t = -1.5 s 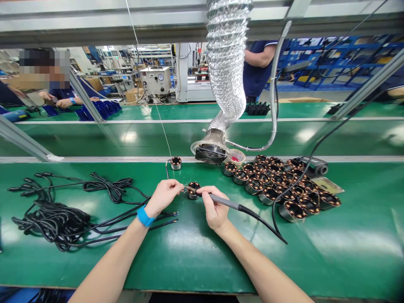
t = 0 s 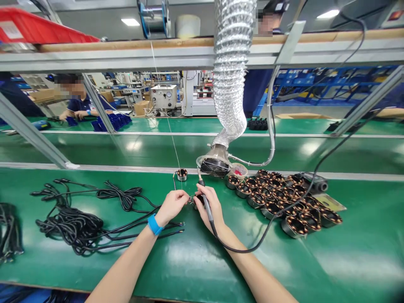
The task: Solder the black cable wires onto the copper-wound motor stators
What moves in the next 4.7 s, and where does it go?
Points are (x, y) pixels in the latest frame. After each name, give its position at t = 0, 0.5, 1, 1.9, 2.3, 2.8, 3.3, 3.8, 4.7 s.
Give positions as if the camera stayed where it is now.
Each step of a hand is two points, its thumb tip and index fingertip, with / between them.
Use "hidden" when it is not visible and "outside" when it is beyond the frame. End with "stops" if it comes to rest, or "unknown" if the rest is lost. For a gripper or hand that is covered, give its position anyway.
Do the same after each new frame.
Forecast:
gray soldering iron: (208, 208) (200, 201) (199, 209) (211, 205) (209, 205) (210, 205) (227, 215) stops
right hand: (199, 198)/(197, 185) (192, 198)/(188, 187) (195, 201)/(189, 190) (199, 200)/(201, 191) (198, 201)/(199, 191) (200, 199)/(202, 189) (213, 205)/(205, 207) (210, 205)/(203, 207) (214, 203)/(206, 205)

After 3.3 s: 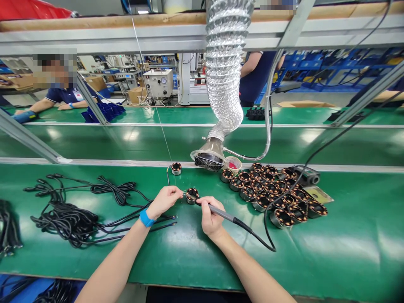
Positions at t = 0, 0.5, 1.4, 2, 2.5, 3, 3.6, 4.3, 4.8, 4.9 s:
gray soldering iron: (217, 210) (213, 209) (215, 208) (216, 208) (217, 208) (217, 208) (225, 219) (203, 206) (197, 191) (197, 189)
right hand: (204, 201)/(196, 203) (201, 200)/(194, 203) (205, 199)/(197, 200) (205, 199)/(198, 200) (206, 199)/(199, 199) (206, 199)/(199, 199) (214, 206)/(208, 203) (199, 200)/(190, 191) (189, 190)/(186, 181) (188, 189)/(186, 180)

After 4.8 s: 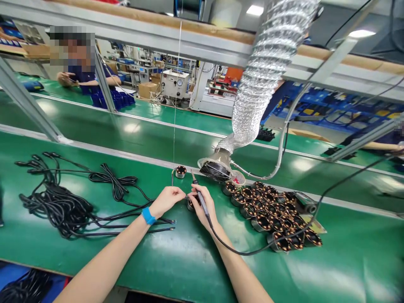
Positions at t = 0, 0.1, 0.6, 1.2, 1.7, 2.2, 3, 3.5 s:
gray soldering iron: (201, 199) (202, 197) (201, 198) (202, 197) (202, 198) (201, 198) (202, 199) (217, 214)
copper-wound motor stator: (191, 204) (191, 203) (190, 202) (191, 202) (191, 202) (191, 202) (192, 202) (199, 207)
right hand: (193, 196)/(192, 187) (193, 195)/(192, 186) (192, 195)/(192, 186) (191, 195)/(193, 185) (192, 196)/(193, 186) (191, 195)/(192, 186) (192, 195)/(193, 186) (212, 208)/(209, 196)

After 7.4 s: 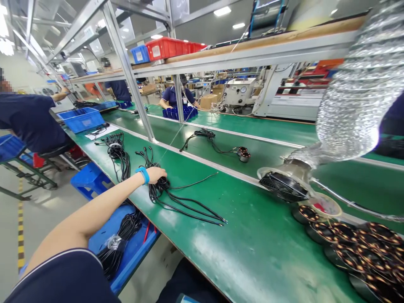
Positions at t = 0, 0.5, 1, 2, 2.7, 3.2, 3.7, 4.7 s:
gray soldering iron: hidden outside outside (334, 302) (299, 267) (295, 263) (293, 265) (311, 268)
copper-wound motor stator: hidden outside outside (318, 287) (282, 252) (279, 249) (276, 247) (292, 250)
thin silver solder wire: hidden hidden (222, 137) (222, 137) (222, 137) (238, 148) (243, 144) (245, 154)
bundled black cable: (158, 183) (174, 163) (184, 175) (189, 186) (185, 183) stops
left hand: (155, 179)/(165, 178) (172, 167)/(177, 163) (226, 174)/(221, 176) (258, 274)/(251, 266) (237, 201)/(237, 206) (270, 234)/(261, 235) (266, 217)/(256, 228) (271, 234)/(263, 242)

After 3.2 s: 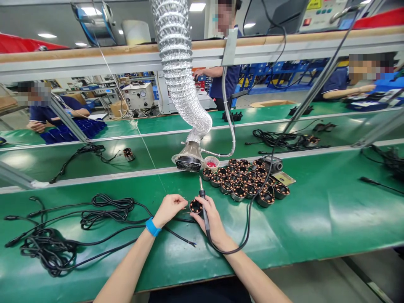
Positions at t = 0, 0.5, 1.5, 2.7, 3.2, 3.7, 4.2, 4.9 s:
gray soldering iron: (205, 210) (204, 212) (212, 205) (199, 205) (194, 208) (199, 209) (220, 213) (219, 215)
copper-wound motor stator: (196, 208) (195, 208) (202, 202) (193, 205) (188, 207) (193, 206) stops
left hand: (189, 201)/(186, 206) (181, 193)/(180, 204) (188, 202)/(188, 211) (183, 202)/(185, 205) (185, 211)/(184, 214) (185, 202)/(183, 208) (183, 197)/(183, 203) (183, 197)/(183, 203)
right hand: (195, 213)/(195, 198) (194, 213)/(194, 200) (202, 205)/(203, 194) (188, 202)/(189, 195) (184, 205)/(183, 197) (190, 204)/(188, 198) (207, 203)/(200, 203) (206, 204)/(198, 205)

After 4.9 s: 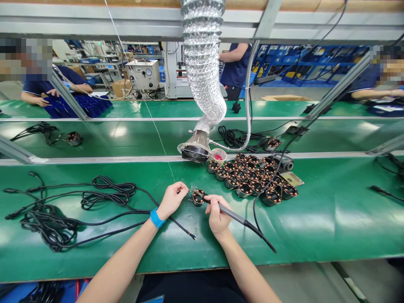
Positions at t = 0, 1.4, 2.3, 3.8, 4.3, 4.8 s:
gray soldering iron: (226, 210) (202, 203) (226, 215) (201, 204) (201, 205) (214, 222)
left hand: (189, 188)/(187, 194) (190, 190)/(189, 197) (188, 191)/(187, 198) (190, 192)/(188, 199) (189, 195)/(188, 201) (184, 198)/(184, 202)
right hand: (213, 198)/(204, 198) (196, 195)/(190, 188) (215, 201)/(203, 207) (195, 196)/(189, 187) (196, 198)/(190, 191) (206, 211)/(202, 206)

